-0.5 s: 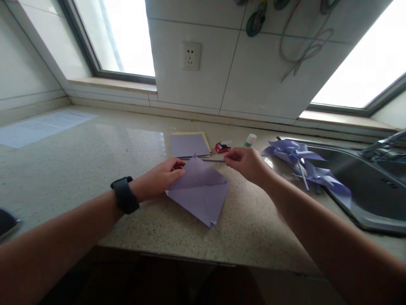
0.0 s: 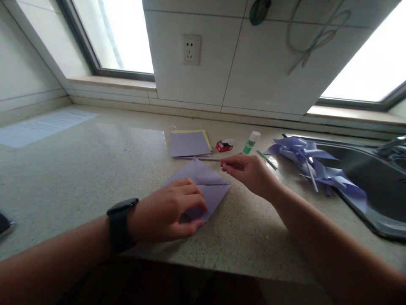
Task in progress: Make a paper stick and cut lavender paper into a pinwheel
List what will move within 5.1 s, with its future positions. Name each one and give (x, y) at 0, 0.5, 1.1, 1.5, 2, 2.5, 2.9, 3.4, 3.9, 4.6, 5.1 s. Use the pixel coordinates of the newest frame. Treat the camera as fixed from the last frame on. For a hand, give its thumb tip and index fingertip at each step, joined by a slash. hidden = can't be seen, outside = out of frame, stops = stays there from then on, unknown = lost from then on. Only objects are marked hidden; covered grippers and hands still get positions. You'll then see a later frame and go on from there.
small metal thumbtack: hidden hidden hidden (210, 194) (209, 194) (209, 191) (213, 187) (211, 184) (209, 186) (200, 195) (197, 194)
left hand: (203, 226)/(206, 217) (204, 225)/(204, 225) (204, 212)/(201, 215) (205, 214)/(201, 216) (203, 208)/(200, 213) (204, 203)/(201, 208) (204, 199)/(200, 205) (204, 198)/(200, 204) (205, 196)/(200, 202) (199, 186)/(198, 193) (200, 187)/(199, 194)
right hand: (223, 168)/(218, 163) (222, 172)/(217, 166) (219, 177)/(213, 174) (219, 181)/(215, 179) (212, 197)/(209, 197) (214, 196)/(212, 195) (218, 191)/(217, 188) (214, 186)/(210, 184) (214, 187)/(214, 188) (207, 199)/(204, 200) (203, 198)/(202, 200)

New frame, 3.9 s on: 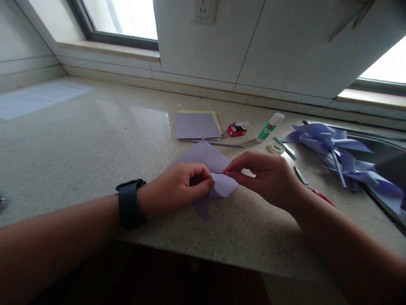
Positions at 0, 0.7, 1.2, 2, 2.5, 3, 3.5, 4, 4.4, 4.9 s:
small metal thumbtack: (224, 173) (214, 183) (210, 182) (213, 183) (213, 183) (213, 185) (213, 185) (211, 184) hidden hidden
left hand: (217, 184)/(210, 190) (210, 172)/(208, 180) (212, 174)/(209, 181) (213, 179)/(212, 183) (214, 178)/(213, 183) (214, 179)/(213, 183) (213, 177)/(212, 182) stops
right hand: (228, 175)/(227, 175) (220, 187)/(218, 189) (216, 187)/(215, 188) (216, 189)/(221, 184) (220, 191)/(221, 190) (220, 192)/(220, 191) (219, 191)/(221, 191) (219, 193)/(220, 191) (242, 151)/(242, 153) (249, 139)/(247, 141)

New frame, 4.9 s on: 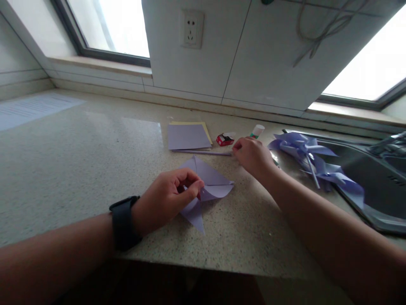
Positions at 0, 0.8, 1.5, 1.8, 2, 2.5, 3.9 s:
right hand: (236, 148)/(235, 150) (225, 139)/(224, 140) (227, 142)/(226, 143) (228, 142)/(228, 144) (227, 143)/(229, 146) unknown

